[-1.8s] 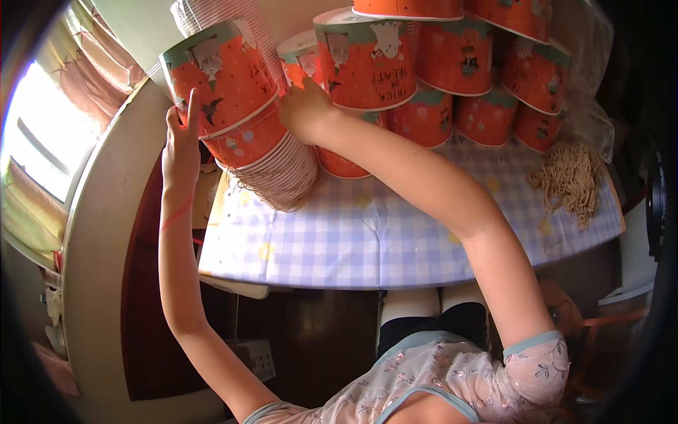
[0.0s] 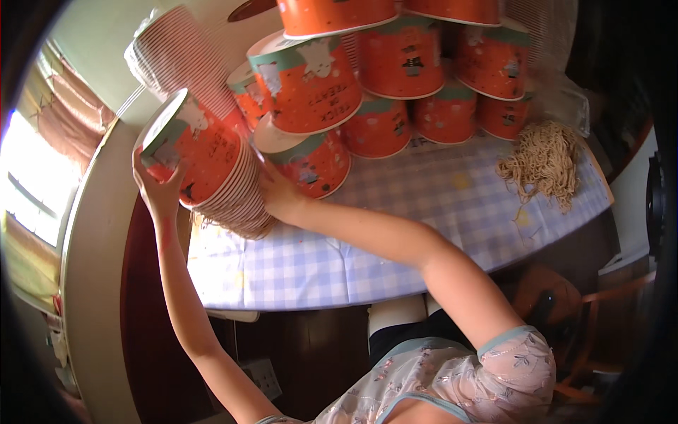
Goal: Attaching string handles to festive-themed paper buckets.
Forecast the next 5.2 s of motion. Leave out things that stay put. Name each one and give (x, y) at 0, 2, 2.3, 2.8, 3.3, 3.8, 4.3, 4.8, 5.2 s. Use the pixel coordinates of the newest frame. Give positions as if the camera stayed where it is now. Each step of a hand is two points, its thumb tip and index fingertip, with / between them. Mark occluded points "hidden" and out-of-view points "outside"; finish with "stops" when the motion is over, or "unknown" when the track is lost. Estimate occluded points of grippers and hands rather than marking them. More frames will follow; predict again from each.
orange Halloween paper bucket: (191, 146) (339, 78) (428, 180) (431, 174) stops
piece of tan twine: hidden hidden hidden hidden hidden (579, 107) (559, 148) (515, 209) (456, 268)
left hand: (183, 160)/(141, 146) (287, 250)/(228, 145) (384, 292)/(358, 212) (376, 265)/(342, 225) (397, 245)/(343, 213) (377, 244)/(336, 220) (405, 297)/(386, 293) (428, 308)/(430, 308) (426, 354)/(420, 301)
right hand: (271, 190)/(265, 182) (510, 102)/outside (460, 232)/(490, 156) (522, 238)/(527, 225) (554, 162)/(559, 148) (581, 83)/(579, 81) unknown

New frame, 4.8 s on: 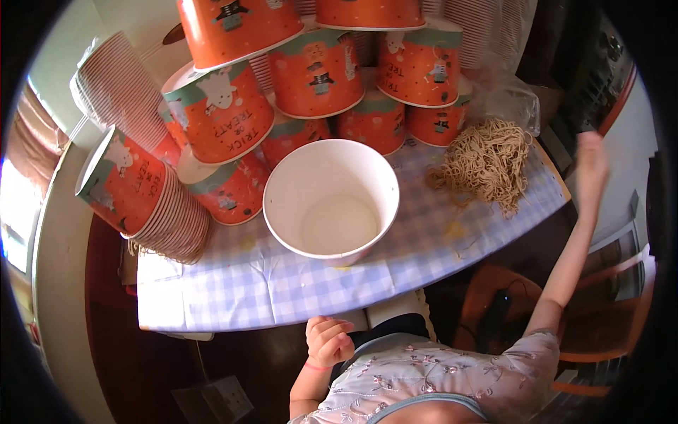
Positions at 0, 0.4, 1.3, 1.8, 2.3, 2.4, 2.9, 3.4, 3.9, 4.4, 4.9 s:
orange Halloween paper bucket: (332, 201) (332, 201) (332, 201) (332, 201) (332, 201) (332, 201) (332, 201) (332, 201) (332, 201) (332, 201) (310, 211)
piece of tan twine: (426, 227) (360, 294) (400, 291) (331, 275) (325, 277) (303, 263) (378, 281) (351, 287) (390, 346) (378, 342) (390, 290)
left hand: (339, 332)/(338, 333) (332, 379)/(323, 328) (251, 335)/(235, 322) (322, 279)/(333, 289) (321, 290)/(320, 282) (308, 280)/(301, 265) (295, 267)/(301, 246) (288, 286)/(286, 282) (261, 310)/(262, 302) (311, 280)/(308, 270) (347, 266)/(328, 270)
right hand: (581, 153)/(578, 152) (345, 374)/(342, 372) (426, 257)/(421, 254) (302, 226)/(286, 229) (306, 251)/(297, 254) (317, 250)/(315, 243) (317, 257)/(315, 264) (357, 286)/(355, 290) outside outside (397, 386)/(396, 382)

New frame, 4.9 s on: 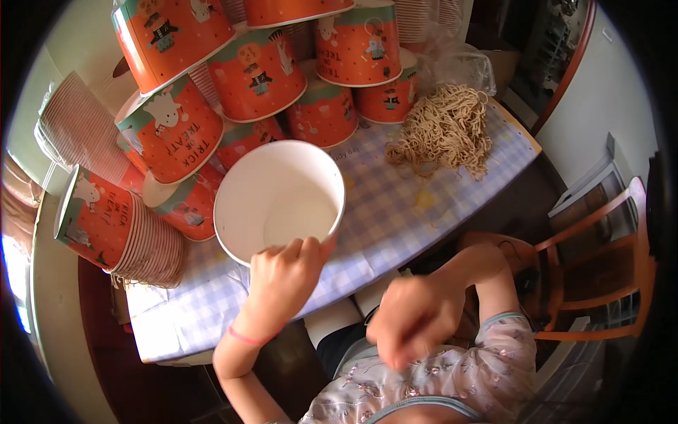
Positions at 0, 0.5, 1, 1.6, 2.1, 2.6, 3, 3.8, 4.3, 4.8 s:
orange Halloween paper bucket: (280, 204) (286, 246) (309, 241) (331, 254) (328, 252) (330, 254) (332, 256) (340, 256) (336, 253) (322, 254)
piece of tan twine: (372, 265) (372, 217) (365, 162) (291, 225) (289, 222) (288, 222) (289, 225) (280, 224) (279, 229) (280, 214)
left hand: (326, 252)/(307, 259) (287, 191)/(287, 168) (245, 254)/(244, 270) (262, 225)/(270, 213) (267, 223)/(277, 208) unknown
right hand: (402, 364)/(400, 360) (384, 216)/(384, 228) (382, 172)/(383, 167) (309, 217)/(313, 217) (316, 219)/(314, 218) (317, 220)/(314, 219) (321, 224)/(316, 222) (306, 219)/(293, 213) (303, 219)/(291, 215) (301, 210)/(303, 204)

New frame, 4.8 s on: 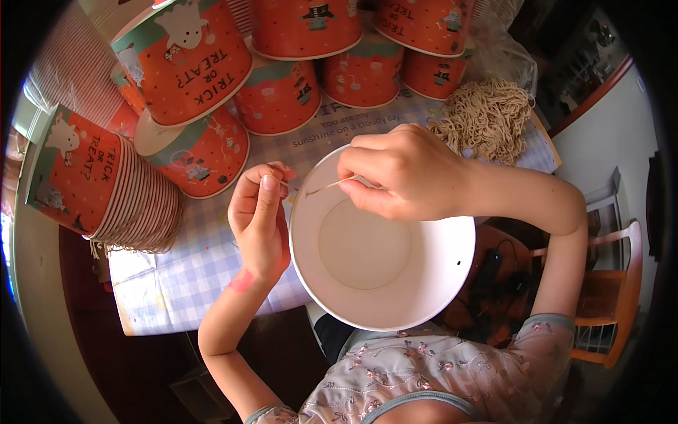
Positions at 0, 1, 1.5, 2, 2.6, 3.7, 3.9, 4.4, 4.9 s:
piece of tan twine: (328, 185) (312, 181) (293, 175) (286, 179) (285, 184) (281, 179) (283, 180) (281, 189) (283, 190)
left hand: (268, 178)/(278, 173) (283, 171)/(289, 168) (289, 186)/(293, 181) (280, 184)/(289, 182) (283, 194)/(285, 189) (279, 198)/(278, 179) (282, 200)/(277, 179) (278, 200)/(272, 177) (276, 203)/(273, 179)
right hand: (357, 184)/(361, 178) (347, 180)/(348, 168) (307, 158)/(294, 149) (305, 135)/(302, 125) (297, 191)/(295, 183) (298, 188)/(303, 178) (293, 193)/(299, 185) (295, 208)/(297, 202) (297, 204)/(298, 198)

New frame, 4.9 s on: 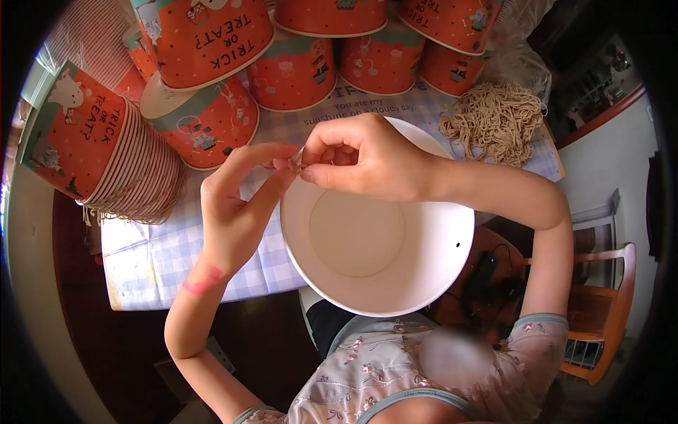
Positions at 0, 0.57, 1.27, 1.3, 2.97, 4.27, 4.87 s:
left hand: (287, 176)/(287, 150) (281, 165)/(288, 153) (286, 170)/(280, 143) (286, 170)/(280, 143) (288, 171)/(295, 154) (284, 171)/(276, 164) (280, 155)/(268, 140)
right hand: (310, 179)/(311, 174) (313, 179)/(315, 162) (307, 167)/(308, 159) (307, 167)/(308, 159) (308, 167)/(306, 167) (306, 178)/(305, 170) (301, 166)/(299, 156)

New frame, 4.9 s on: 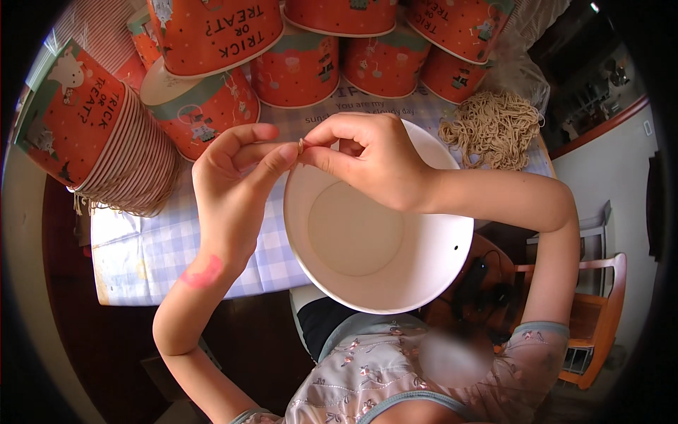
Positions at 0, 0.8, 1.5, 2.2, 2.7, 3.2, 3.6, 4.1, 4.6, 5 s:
piece of tan twine: (301, 147) (303, 136) (308, 138) (305, 136) (305, 135) (305, 138) (295, 155) (298, 159) (300, 158) (297, 177)
left hand: (288, 148)/(275, 132) (273, 152)/(261, 125) (282, 159)/(285, 149) (298, 151)/(294, 126) (301, 149)/(300, 130) (297, 149)/(293, 139) (288, 160)/(282, 152) (276, 175)/(275, 168) (274, 182)/(280, 179) (278, 203)/(283, 200)
right hand: (308, 161)/(306, 151) (315, 143)/(315, 139) (321, 139)/(319, 135) (318, 140)/(315, 134) (317, 140)/(314, 134) (323, 141)/(297, 117) (310, 151)/(295, 137) (330, 145)/(335, 143) (336, 136)/(335, 134) (324, 134)/(325, 133)

